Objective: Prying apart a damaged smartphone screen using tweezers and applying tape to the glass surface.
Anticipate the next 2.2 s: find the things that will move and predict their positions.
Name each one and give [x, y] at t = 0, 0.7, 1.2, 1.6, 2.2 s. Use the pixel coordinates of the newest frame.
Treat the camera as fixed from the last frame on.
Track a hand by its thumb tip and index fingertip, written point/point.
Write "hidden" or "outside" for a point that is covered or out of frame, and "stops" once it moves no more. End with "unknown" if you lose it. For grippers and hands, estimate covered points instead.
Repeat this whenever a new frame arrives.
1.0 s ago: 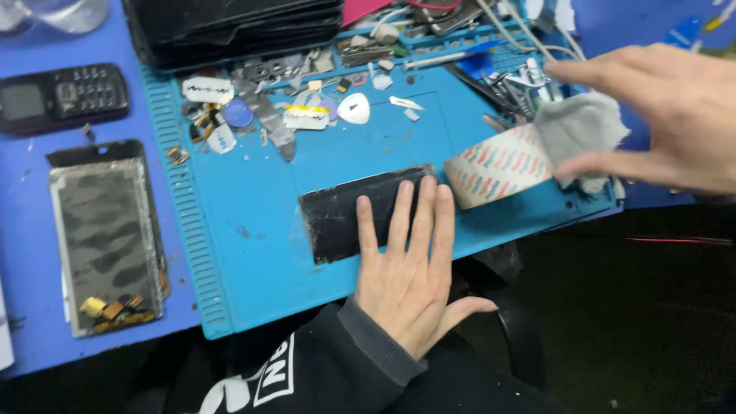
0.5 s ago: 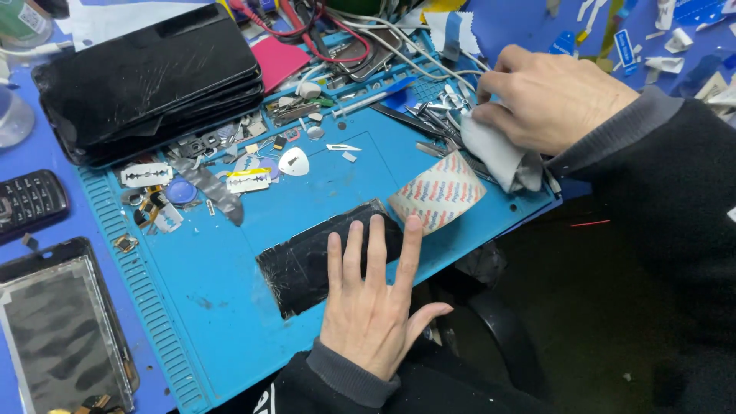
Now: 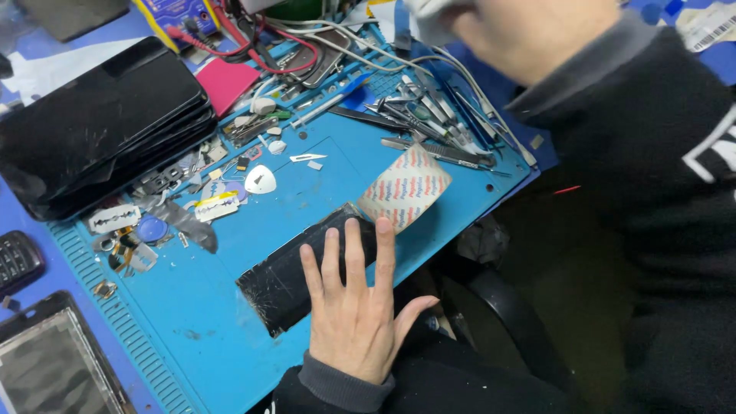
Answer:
white cloth: [435, 14] [409, 47] stops
metal craft knife: [443, 154] [443, 154] [443, 154] [439, 160] [467, 137]
left hand: [437, 296]/[384, 223] [439, 296]/[387, 223] [439, 296]/[383, 222] [435, 296]/[381, 222] [448, 298]/[403, 215]
right hand: [465, 32]/[464, 10] [462, 165]/[467, 145] [456, 127]/[458, 122] [458, 161]/[455, 147] [470, 158]/[475, 147]

